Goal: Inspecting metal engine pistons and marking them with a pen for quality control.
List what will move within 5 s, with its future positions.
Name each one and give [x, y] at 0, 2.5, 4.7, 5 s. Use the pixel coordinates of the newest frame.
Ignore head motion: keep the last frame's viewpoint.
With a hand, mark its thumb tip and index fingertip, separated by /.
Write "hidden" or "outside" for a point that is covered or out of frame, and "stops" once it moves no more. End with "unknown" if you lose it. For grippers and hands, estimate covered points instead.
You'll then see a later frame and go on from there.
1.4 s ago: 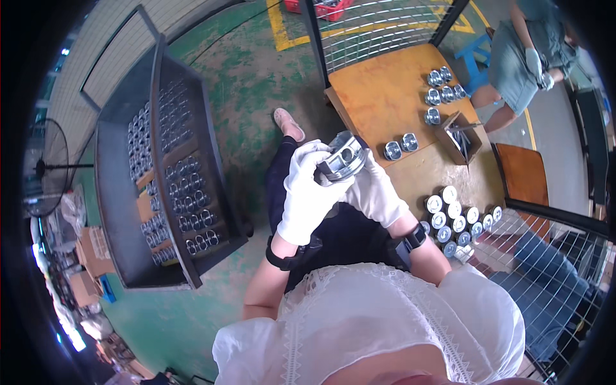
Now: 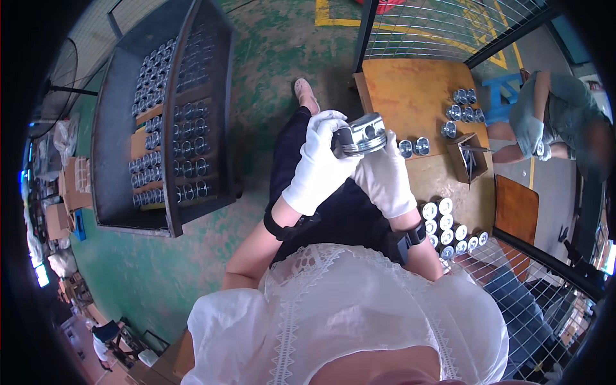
metal engine piston: [362, 136] [345, 123] [398, 142] [395, 141]
left hand: [362, 154]/[345, 123] [332, 148]/[317, 136] [357, 166]/[352, 136] [357, 146]/[356, 135]
right hand: [395, 130]/[354, 126] [350, 136]/[339, 117] [381, 147]/[413, 142] [384, 148]/[408, 141]

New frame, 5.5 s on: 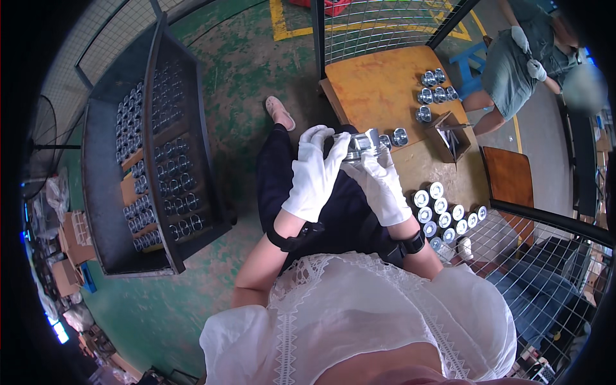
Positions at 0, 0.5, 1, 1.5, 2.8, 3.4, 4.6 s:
metal engine piston: [359, 145] [349, 149] [348, 154] [345, 156] [372, 162] [380, 164] [351, 177]
left hand: [344, 144]/[334, 131] [354, 148]/[350, 144] [345, 148]/[346, 142] [337, 146]/[343, 139] [376, 178]/[353, 144] [381, 178]/[367, 144] [363, 195]/[340, 158]
right hand: [367, 152]/[364, 137] [357, 167]/[352, 142] [343, 171]/[351, 141] [343, 171]/[347, 146] [392, 145]/[366, 139] [406, 141]/[376, 134] [380, 157]/[354, 151]

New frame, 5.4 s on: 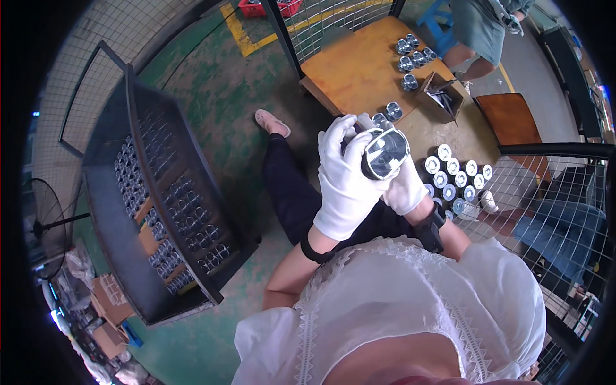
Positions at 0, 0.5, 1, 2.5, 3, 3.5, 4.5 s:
metal engine piston: [385, 154] [373, 158] [378, 154] [544, 123] [542, 115] [543, 116] [506, 155]
left hand: [390, 167]/[372, 135] [388, 174]/[360, 136] [387, 166]/[369, 135] [330, 170]/[320, 152] [331, 170]/[323, 152] [330, 171]/[324, 154] [329, 173]/[321, 159]
right hand: [395, 126]/[360, 119] [399, 124]/[364, 121] [383, 129]/[356, 131] [545, 134]/[553, 115] [544, 126]/[550, 107] [542, 127]/[549, 106] [514, 155]/[508, 119]

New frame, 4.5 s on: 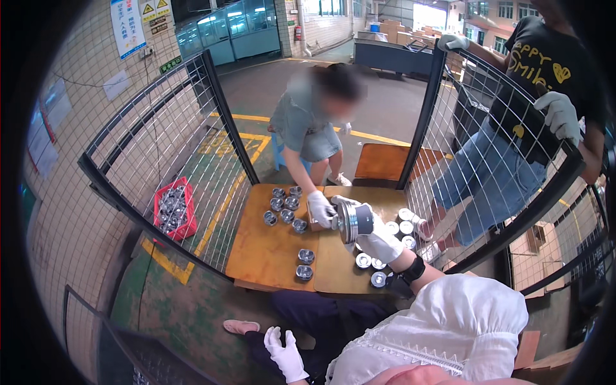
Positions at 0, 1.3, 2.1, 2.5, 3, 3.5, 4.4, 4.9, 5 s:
metal engine piston: [354, 221] [371, 211] [311, 239] [312, 250] [308, 275] [324, 224] [317, 255] [328, 207] [327, 192]
thin pen-like metal tool: hidden hidden [332, 254] [333, 267] [332, 280] [339, 248] [343, 231] [345, 223] [343, 212]
left hand: [289, 333]/[277, 328] [285, 340]/[272, 335] [283, 347]/[272, 344] [282, 349]/[271, 346] [284, 345]/[272, 342] [284, 344]/[272, 342] [282, 346]/[271, 342] stops
right hand: [354, 218]/[337, 199] [356, 208]/[347, 180] [317, 231]/[301, 213] [317, 245]/[303, 230] [313, 270]/[300, 258] [333, 224]/[324, 206] [322, 248]/[316, 233] [337, 201]/[333, 178] [336, 185]/[332, 164]

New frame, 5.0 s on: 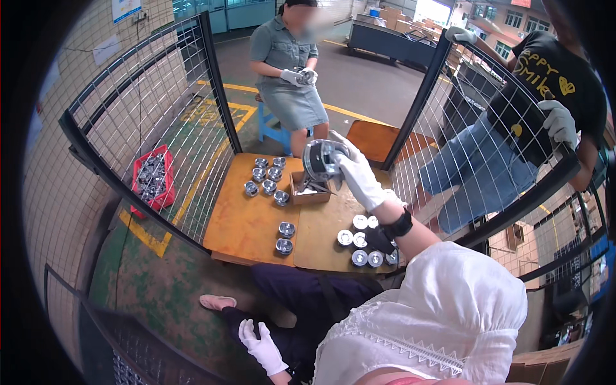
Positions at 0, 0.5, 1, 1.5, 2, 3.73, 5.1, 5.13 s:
metal engine piston: [323, 160] [412, 156] [292, 272] [346, 181] [322, 225] [302, 259] [306, 230] [306, 230]
thin pen-like metal tool: [338, 183] [344, 191] [351, 199] [358, 208] hidden hidden hidden hidden
left hand: [260, 325]/[248, 321] [254, 322]/[239, 318] [285, 315]/[256, 302] [275, 321]/[249, 311] [268, 322]/[246, 312] [293, 294]/[266, 282] [275, 317]/[260, 312] [276, 314]/[261, 308]
right hand: [334, 154]/[331, 132] [427, 134]/[446, 85] [296, 267]/[287, 262] [362, 179]/[362, 153] [330, 217]/[326, 202] [304, 254]/[301, 251] [342, 249]/[339, 230] [340, 247]/[340, 228]

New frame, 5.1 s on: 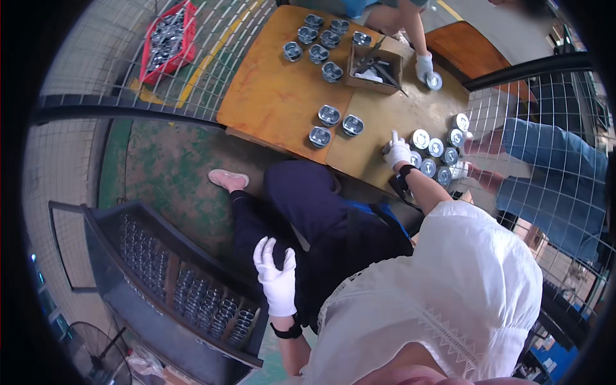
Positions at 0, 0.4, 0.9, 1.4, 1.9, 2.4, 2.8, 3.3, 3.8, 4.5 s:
metal engine piston: [389, 150] [311, 175] [237, 253] [233, 262] [256, 259] [253, 252] [253, 253] [256, 269] [262, 270] [263, 267]
left hand: [289, 251]/[272, 240] [318, 223]/[284, 195] [253, 238]/[250, 224] [260, 243]/[239, 236] [282, 249]/[248, 242] [275, 240]/[239, 231] [283, 234]/[240, 233] [278, 250]/[242, 247] [276, 242]/[241, 242] [277, 239]/[239, 233]
right hand: [386, 156]/[394, 132] [329, 150]/[309, 152] [283, 205]/[268, 223] [283, 196]/[267, 224] [279, 205]/[256, 226] [282, 196]/[258, 207] [282, 215]/[275, 192] [282, 213]/[253, 240] [279, 218]/[260, 240] [275, 218]/[257, 240]

